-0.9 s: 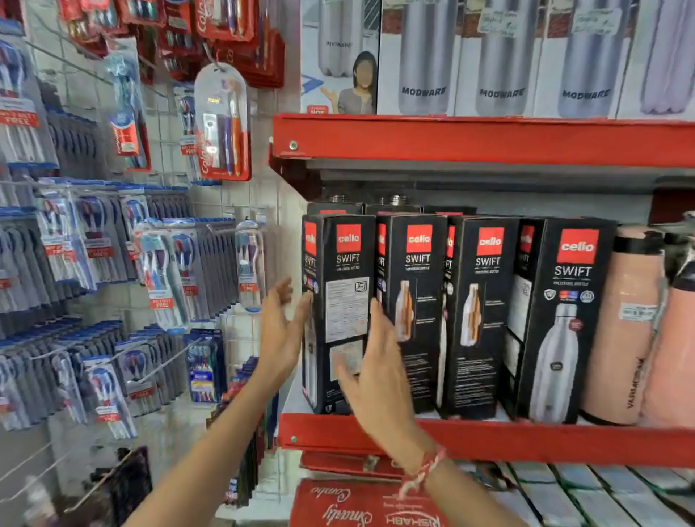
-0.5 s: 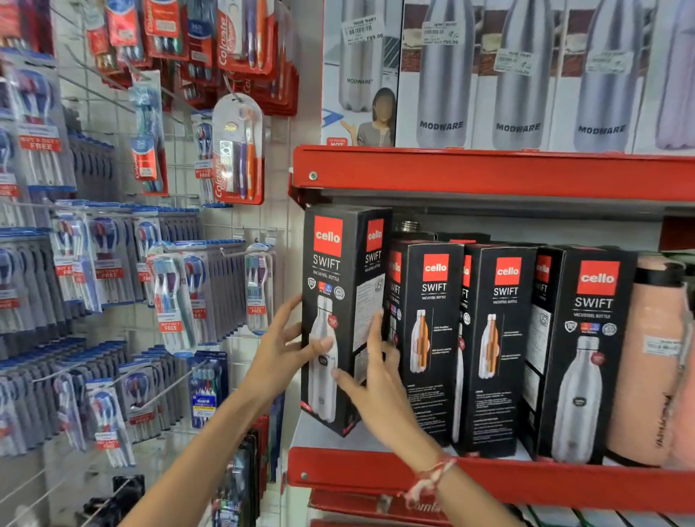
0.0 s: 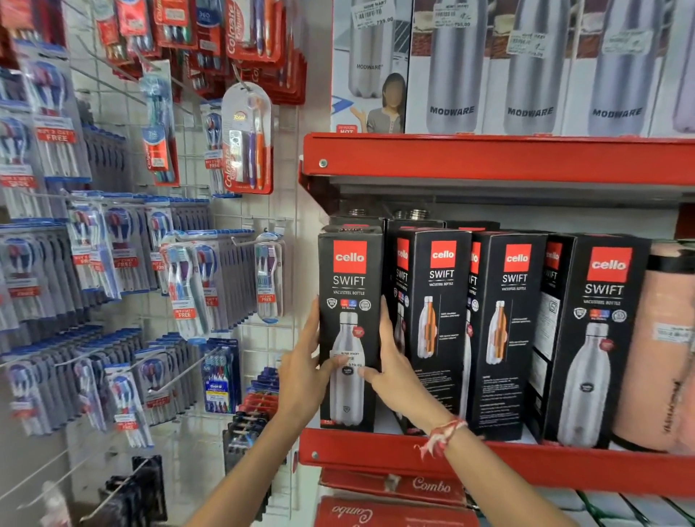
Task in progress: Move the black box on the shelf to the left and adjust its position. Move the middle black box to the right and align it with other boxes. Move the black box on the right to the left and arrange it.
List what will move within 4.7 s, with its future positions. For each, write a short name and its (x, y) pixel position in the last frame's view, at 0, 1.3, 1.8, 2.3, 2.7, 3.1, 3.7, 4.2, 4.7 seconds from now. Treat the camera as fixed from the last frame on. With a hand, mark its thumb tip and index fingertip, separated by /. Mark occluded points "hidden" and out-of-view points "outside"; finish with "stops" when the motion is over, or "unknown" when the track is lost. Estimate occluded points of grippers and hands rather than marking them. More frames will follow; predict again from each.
black Cello Swift bottle box: (433, 326) (436, 312) (432, 306) (421, 327) stops
black Cello Swift bottle box: (504, 334) (504, 334) (504, 334) (504, 334) (505, 329) (516, 315) (507, 324) (495, 329) (499, 328)
left hand: (345, 355)/(315, 295) (417, 340)/(396, 295) (442, 330)/(396, 271) (420, 348)/(388, 292) (416, 337)/(395, 321) (482, 332)/(452, 289) (510, 345)/(474, 296) (462, 354)/(445, 313) (337, 344)/(328, 322)
right hand: (357, 364)/(381, 292) (420, 340)/(485, 289) (435, 322)/(459, 260) (433, 335)/(449, 289) (471, 349)/(534, 302) (501, 347)/(563, 277) (518, 352)/(533, 287) (511, 341)/(533, 285) (391, 339)/(384, 312)

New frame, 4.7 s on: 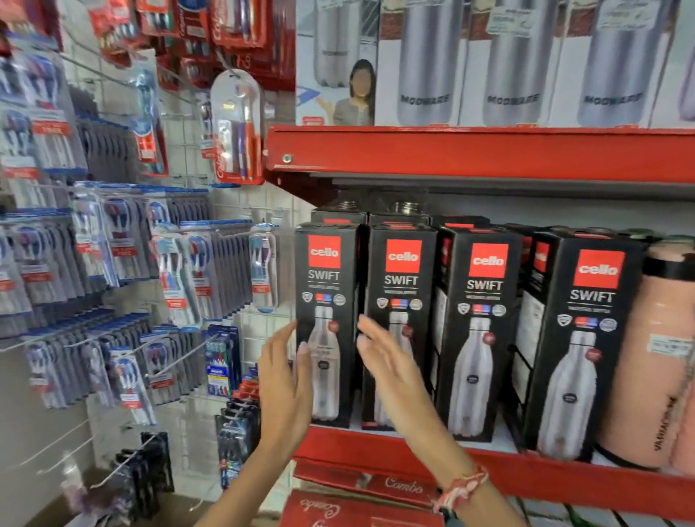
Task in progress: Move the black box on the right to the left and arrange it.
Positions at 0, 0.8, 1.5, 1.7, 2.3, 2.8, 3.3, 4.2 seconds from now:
left hand: (306, 345)/(301, 320) (269, 379)/(299, 363) (367, 373)/(368, 357) unknown
right hand: (355, 343)/(354, 314) (328, 369)/(358, 335) (412, 384)/(426, 372) (411, 386)/(422, 373) (422, 399)/(423, 385) (492, 399)/(508, 384) (491, 426)/(496, 402) (589, 431)/(589, 407)

